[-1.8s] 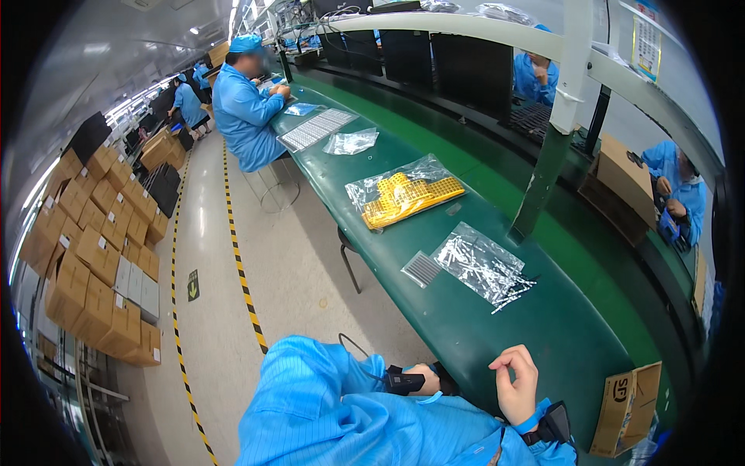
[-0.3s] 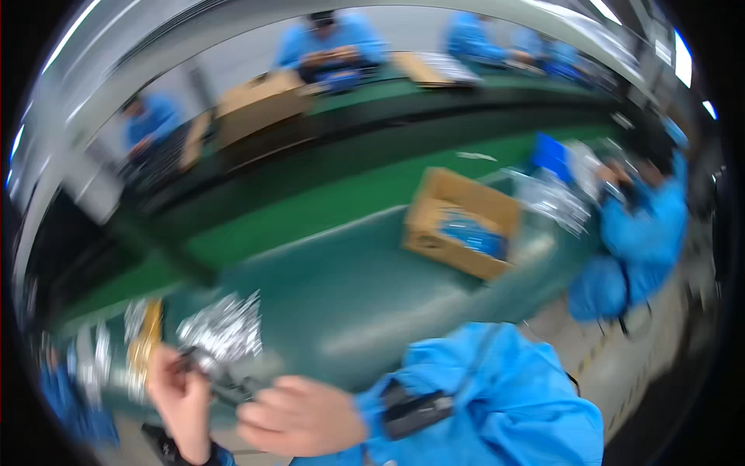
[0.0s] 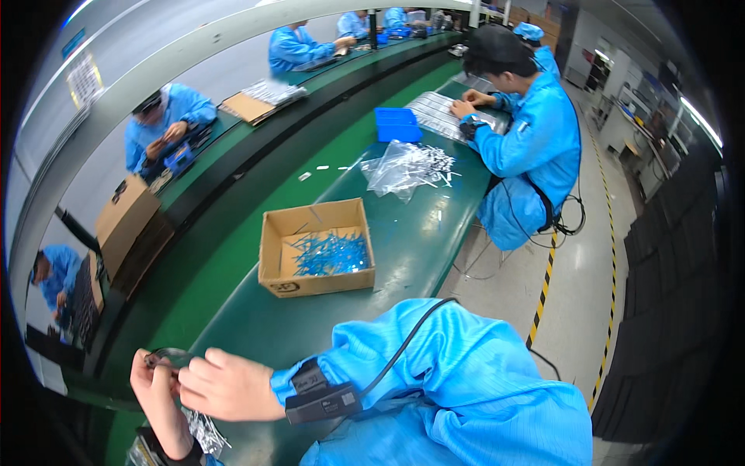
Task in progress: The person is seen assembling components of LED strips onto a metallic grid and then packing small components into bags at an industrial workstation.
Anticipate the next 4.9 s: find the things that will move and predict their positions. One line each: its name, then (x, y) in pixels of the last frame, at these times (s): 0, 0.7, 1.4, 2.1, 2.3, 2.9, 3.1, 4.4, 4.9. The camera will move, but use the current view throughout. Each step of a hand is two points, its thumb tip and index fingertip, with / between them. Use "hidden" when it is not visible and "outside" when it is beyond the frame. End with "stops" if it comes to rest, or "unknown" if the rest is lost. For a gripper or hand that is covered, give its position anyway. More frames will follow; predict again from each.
eyeglasses: (175, 366) (263, 346) (284, 297) hidden hidden hidden hidden hidden hidden
left hand: (162, 362)/(157, 369) (235, 346)/(244, 334) (249, 336)/(248, 332) (119, 375)/(130, 378) unknown
right hand: (204, 400)/(191, 387) (286, 332)/(285, 322) (316, 260)/(317, 254) (559, 352)/(514, 284) unknown

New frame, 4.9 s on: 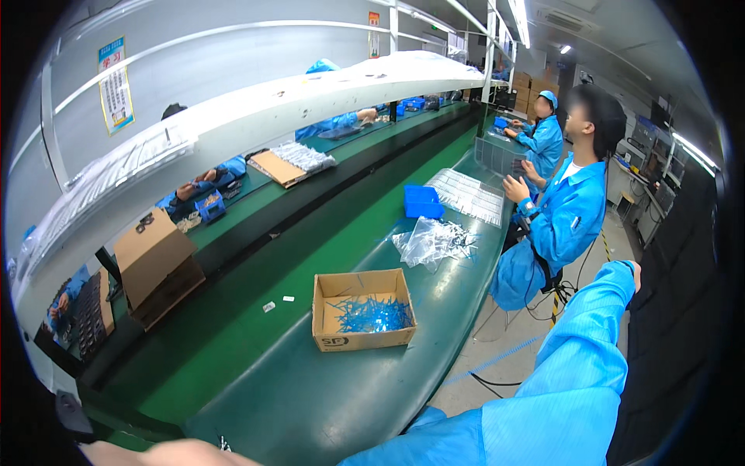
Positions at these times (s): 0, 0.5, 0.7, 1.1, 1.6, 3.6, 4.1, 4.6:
right hand: (627, 264)/(629, 273) (642, 290)/(642, 299) (644, 291)/(644, 300) (647, 289)/(648, 297) unknown

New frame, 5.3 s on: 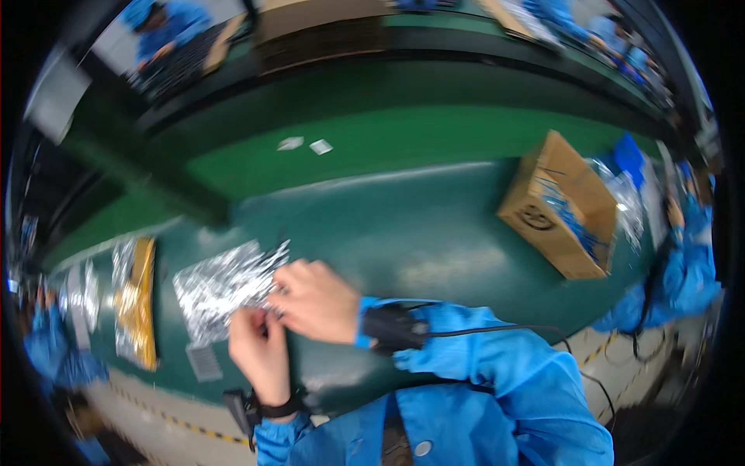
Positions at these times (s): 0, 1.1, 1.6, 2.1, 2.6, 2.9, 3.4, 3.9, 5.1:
clear sheet of dark strips: (672, 226) (672, 226) (672, 226) (655, 222) (654, 217) (499, 274) (437, 278) (453, 279) (459, 287)
open cardboard box of blue scraps: (561, 207) (561, 207) (561, 207) (561, 207) (561, 207) (561, 207) (561, 207) (580, 193) (578, 201)
clear plastic bag: (223, 291) (223, 291) (223, 291) (223, 291) (223, 291) (223, 291) (223, 291) (223, 291) (246, 280)
bunch of small black-and-white strips: (236, 289) (236, 289) (236, 289) (236, 289) (236, 289) (236, 289) (236, 289) (236, 289) (266, 276)
left hand: (271, 315)/(263, 321) (305, 277)/(304, 283) (411, 289)/(410, 301) (400, 279)/(395, 291) (473, 352)/(480, 295) (385, 279)/(385, 253) (362, 236)/(372, 204) (461, 272)/(462, 215) (221, 304)/(173, 269)
right hand: (288, 320)/(278, 302) (351, 260)/(354, 254) (665, 307)/(649, 280) (659, 256)/(661, 248) (660, 269)/(663, 221) (433, 377)/(430, 337) (560, 292)/(569, 263) (590, 242)/(599, 221) (476, 285)/(468, 231)

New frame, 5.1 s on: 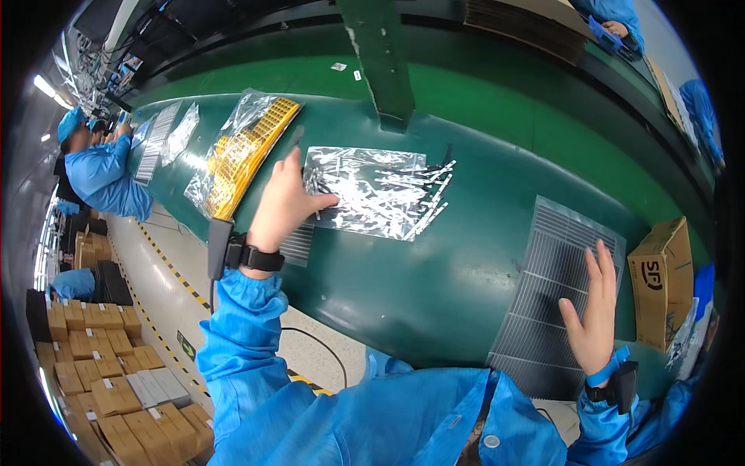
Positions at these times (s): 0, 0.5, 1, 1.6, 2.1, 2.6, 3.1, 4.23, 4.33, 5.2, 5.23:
clear plastic bag: (365, 191) (386, 194) (396, 183) (456, 117) (499, 139) (528, 156) (504, 135) (503, 123) (472, 130) (455, 140) (460, 141)
bunch of small black-and-white strips: (387, 198) (409, 198) (422, 194) (458, 140) (481, 157) (486, 237) (486, 237) (486, 237) (486, 237) (439, 144) (443, 145)
left hand: (329, 201)/(297, 145) (332, 165)/(316, 159) (345, 148)/(334, 149) (496, 42)/(468, 29) (559, 88)/(526, 66) (481, 116)/(466, 107) (484, 85)/(474, 82) (444, 108)/(427, 111) (425, 116)/(411, 123) (393, 101)/(383, 102) (399, 104)/(389, 105)
right hand: (567, 303)/(588, 252) (490, 251)/(495, 217) (505, 317)/(531, 258) (557, 271)/(581, 223) (560, 203)/(583, 155) (577, 137)/(555, 131) (557, 152)/(547, 144) (557, 164)/(539, 160) (539, 155)/(516, 152) (511, 198)/(470, 161) (507, 199)/(468, 161)

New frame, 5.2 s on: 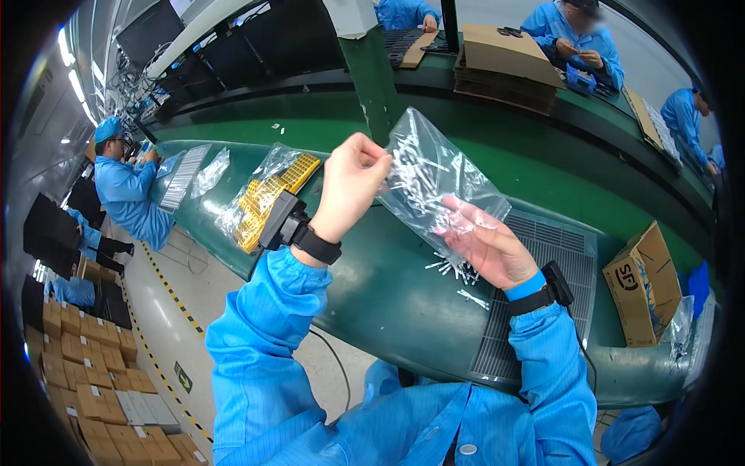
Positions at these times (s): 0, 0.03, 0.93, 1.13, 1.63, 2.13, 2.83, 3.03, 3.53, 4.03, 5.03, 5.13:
clear plastic bag: (436, 186) (441, 187) (443, 198) (442, 206) (411, 177) (421, 177) (436, 185) (444, 181) (424, 162) (439, 152) (450, 204) (455, 204)
bunch of small black-and-white strips: (421, 186) (424, 187) (440, 203) (443, 215) (459, 236) (479, 260) stops
left hand: (392, 159)/(385, 159) (396, 161)/(389, 162) (415, 175)/(407, 174) (414, 170)/(407, 172) (370, 140)/(366, 147) (379, 132)/(377, 147) (430, 153)/(426, 151) (426, 152)/(421, 150) (389, 136)/(374, 138) (403, 134)/(391, 129) (428, 180)/(416, 176) (427, 180)/(413, 177)
right hand: (476, 222)/(448, 201) (473, 223)/(447, 201) (466, 221)/(442, 187) (463, 227)/(430, 203) (470, 221)/(451, 216) (483, 225)/(466, 197) (430, 205)/(429, 196) (448, 196)/(445, 194) (465, 215)/(463, 220) (468, 197)/(460, 191) (466, 226)/(434, 194) (461, 230)/(432, 199)

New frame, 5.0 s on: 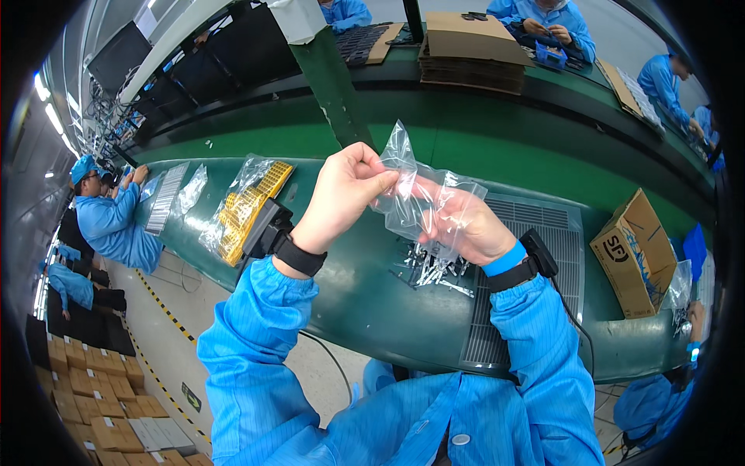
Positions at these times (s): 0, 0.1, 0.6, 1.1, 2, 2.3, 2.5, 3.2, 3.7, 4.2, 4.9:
clear plastic bag: (421, 196) (427, 195) (366, 193) (283, 167) (296, 205) stops
bunch of small black-and-white strips: (435, 263) (435, 263) (435, 263) (435, 263) (408, 238) (416, 234) (415, 235) (416, 234) (405, 230) (389, 229) (380, 234)
left hand: (395, 174)/(383, 171) (396, 174)/(380, 173) (342, 186)/(337, 179) (251, 189)/(243, 178) (432, 286)/(425, 237) (425, 259)/(422, 238) (421, 251)/(419, 239) (419, 266)/(415, 212) (410, 236)/(409, 217) (383, 237)/(359, 203) (380, 223)/(378, 216)
right hand: (436, 216)/(403, 187) (432, 221)/(401, 192) (389, 228)/(356, 187) (424, 229)/(406, 210) (443, 217)/(430, 197) (460, 259)/(446, 215) (445, 254)/(442, 230) (435, 271)/(441, 224) (445, 236)/(438, 209) (438, 269)/(447, 225) (447, 225)/(441, 212)

